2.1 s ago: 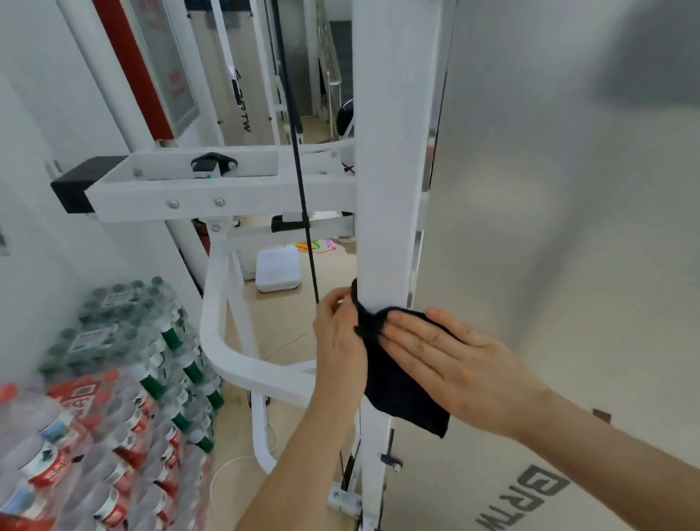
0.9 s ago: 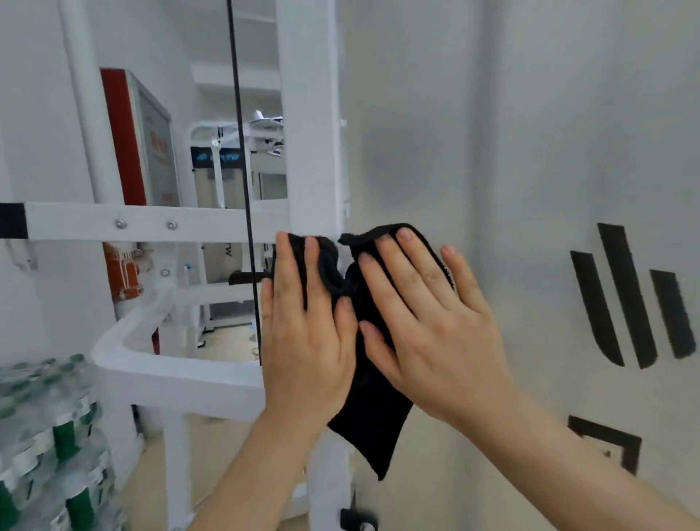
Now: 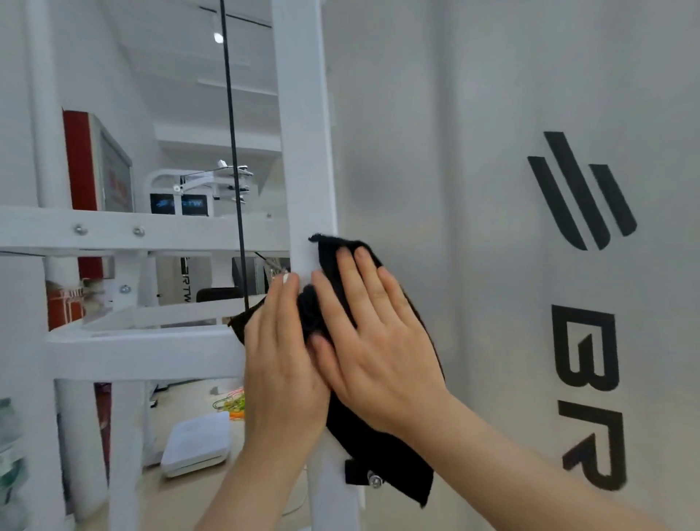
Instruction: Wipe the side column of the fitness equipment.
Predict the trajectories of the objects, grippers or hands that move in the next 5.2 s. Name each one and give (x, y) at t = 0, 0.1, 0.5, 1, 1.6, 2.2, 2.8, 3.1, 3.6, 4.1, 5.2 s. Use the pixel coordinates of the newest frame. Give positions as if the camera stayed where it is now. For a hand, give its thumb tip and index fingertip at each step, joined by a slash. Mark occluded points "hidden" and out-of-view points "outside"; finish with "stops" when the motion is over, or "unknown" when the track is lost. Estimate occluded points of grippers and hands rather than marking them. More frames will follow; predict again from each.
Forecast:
black cleaning cloth: (345, 356) (326, 373) (354, 319) (362, 359) (342, 367) (394, 394) (480, 447) outside (435, 404) (315, 356) outside
left hand: (308, 325)/(293, 271) (293, 338)/(291, 273) (317, 318)/(313, 290) (316, 353)/(312, 317) (317, 420)/(286, 358) (391, 433)/(363, 357) (419, 525)/(450, 443) (331, 497)/(295, 473) (327, 526)/(333, 495) (321, 522)/(315, 491) outside
right hand: (320, 326)/(325, 267) (323, 360)/(316, 296) (367, 270)/(362, 219) (346, 318)/(365, 259) (333, 320)/(312, 272) (406, 353)/(384, 308) (501, 410)/(464, 369) (435, 526)/(433, 450) (472, 376)/(448, 320) (320, 325)/(305, 274) outside/(352, 503)

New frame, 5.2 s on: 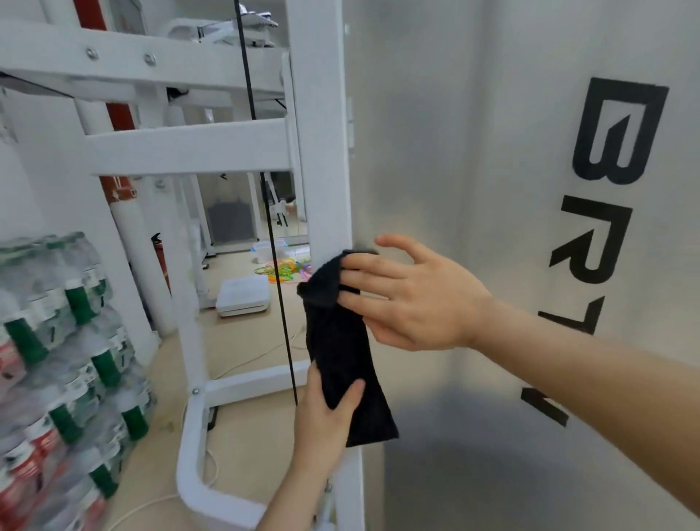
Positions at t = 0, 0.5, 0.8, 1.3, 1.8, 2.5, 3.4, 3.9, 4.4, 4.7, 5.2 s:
black cleaning cloth: (341, 345) (314, 321) (338, 315) (335, 337) (452, 375) (485, 339) (426, 355) (495, 320) outside outside outside
left hand: (365, 380)/(341, 351) (296, 285)/(310, 279) (345, 289)/(336, 283) (359, 328)/(317, 284) (454, 336)/(486, 300) (323, 271)/(323, 260) (324, 306)/(335, 293) (327, 325)/(314, 293) (566, 322)/(615, 249) (695, 309)/outside outside
right hand: (366, 307)/(349, 287) (388, 316)/(362, 300) (387, 298)/(357, 271) (395, 276)/(379, 255) (450, 338)/(470, 288) (406, 334)/(380, 321) (377, 346)/(354, 319) (444, 304)/(445, 262) (660, 249)/outside (657, 324)/(684, 280) outside

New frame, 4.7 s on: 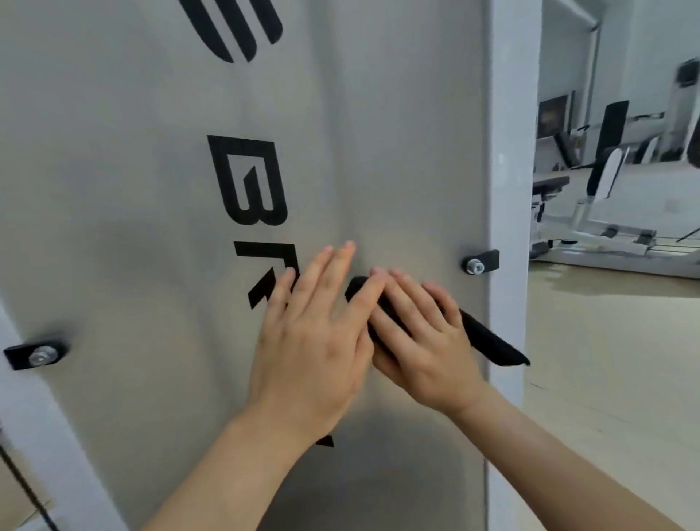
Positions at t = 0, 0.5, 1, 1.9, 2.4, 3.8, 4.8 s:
black cleaning cloth: (443, 323) (515, 267) (519, 333) (511, 289) (498, 421) (433, 397) (148, 439)
left hand: (359, 318)/(371, 275) (408, 300)/(438, 264) (477, 263)/(484, 249) (456, 299)/(478, 273) (494, 443)/(509, 412) (344, 356)/(367, 350) (94, 496)/(56, 496)
right hand: (368, 329)/(366, 290) (496, 271)/(523, 229) (532, 291)/(503, 299) (523, 245)/(528, 223) (527, 386)/(521, 363) (494, 359)/(480, 342) (157, 422)/(96, 400)

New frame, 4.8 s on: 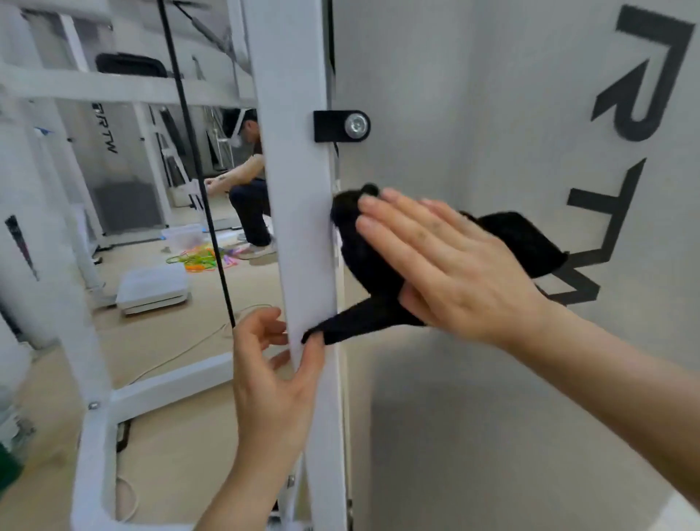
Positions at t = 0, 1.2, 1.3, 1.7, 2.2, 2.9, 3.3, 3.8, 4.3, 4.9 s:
black cleaning cloth: (410, 268) (327, 447) (317, 448) (315, 416) (309, 477) (325, 494) (307, 387) outside (354, 502) (353, 461)
left hand: (318, 327)/(287, 315) (307, 453)/(280, 416) (315, 445)/(293, 392) (291, 390)/(290, 348) (305, 422)/(327, 413) (329, 485)/(310, 440) (320, 358)/(293, 321) outside/(321, 509) (348, 524)/(345, 468) (317, 475)/(321, 457)
right hand: (412, 255)/(367, 208) (316, 435)/(286, 395) (308, 430)/(286, 389) (336, 389)/(311, 377) (317, 453)/(304, 440) (354, 495)/(349, 485) (375, 414)/(361, 408) outside (397, 494)/(370, 491) (362, 469)/(353, 431)

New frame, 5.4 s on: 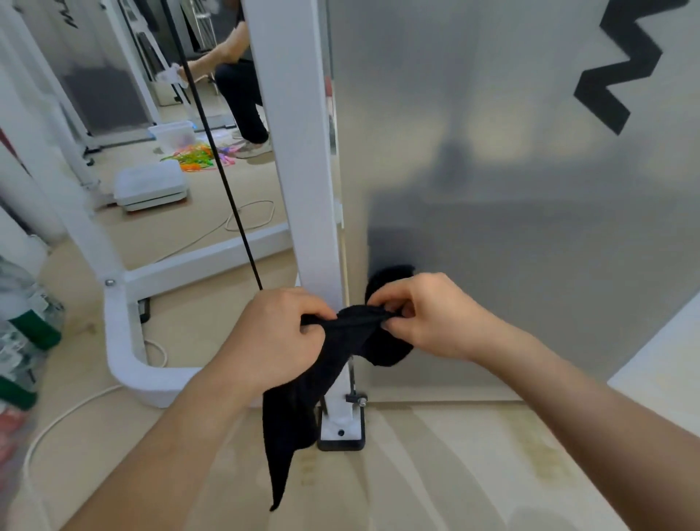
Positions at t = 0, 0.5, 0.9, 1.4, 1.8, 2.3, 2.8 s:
black cleaning cloth: (334, 350) (382, 266) (373, 267) (395, 242) (430, 301) (527, 254) (620, 229)
left hand: (308, 324)/(342, 320) (319, 239)/(330, 229) (343, 265)/(349, 247) (342, 237)/(357, 209) (373, 309)/(395, 294) (452, 271)/(485, 238) (559, 213)/(603, 184)
right hand: (390, 317)/(370, 313) (443, 201)/(452, 190) (404, 253)/(398, 229) (448, 213)/(428, 201) (484, 299)/(451, 273) (614, 262)/(584, 220) (677, 251)/(690, 200)

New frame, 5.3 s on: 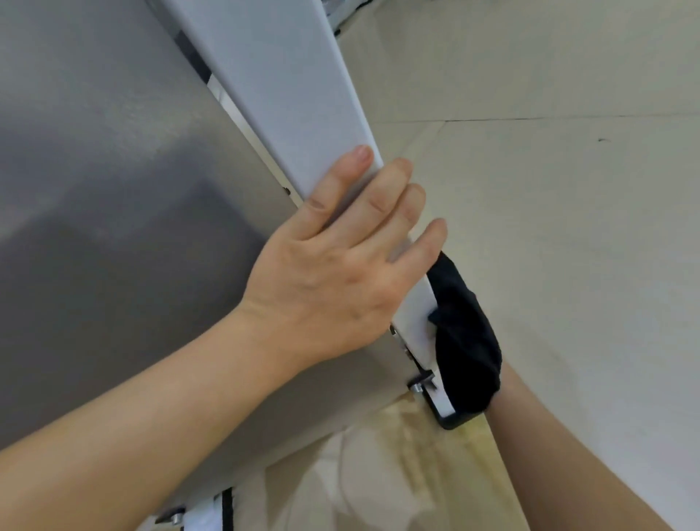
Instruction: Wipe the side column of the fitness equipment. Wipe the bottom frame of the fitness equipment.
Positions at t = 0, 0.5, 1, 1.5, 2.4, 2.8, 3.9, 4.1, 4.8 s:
black cleaning cloth: hidden hidden (426, 395) (385, 443) (265, 450) (106, 506) (184, 517) outside (210, 520)

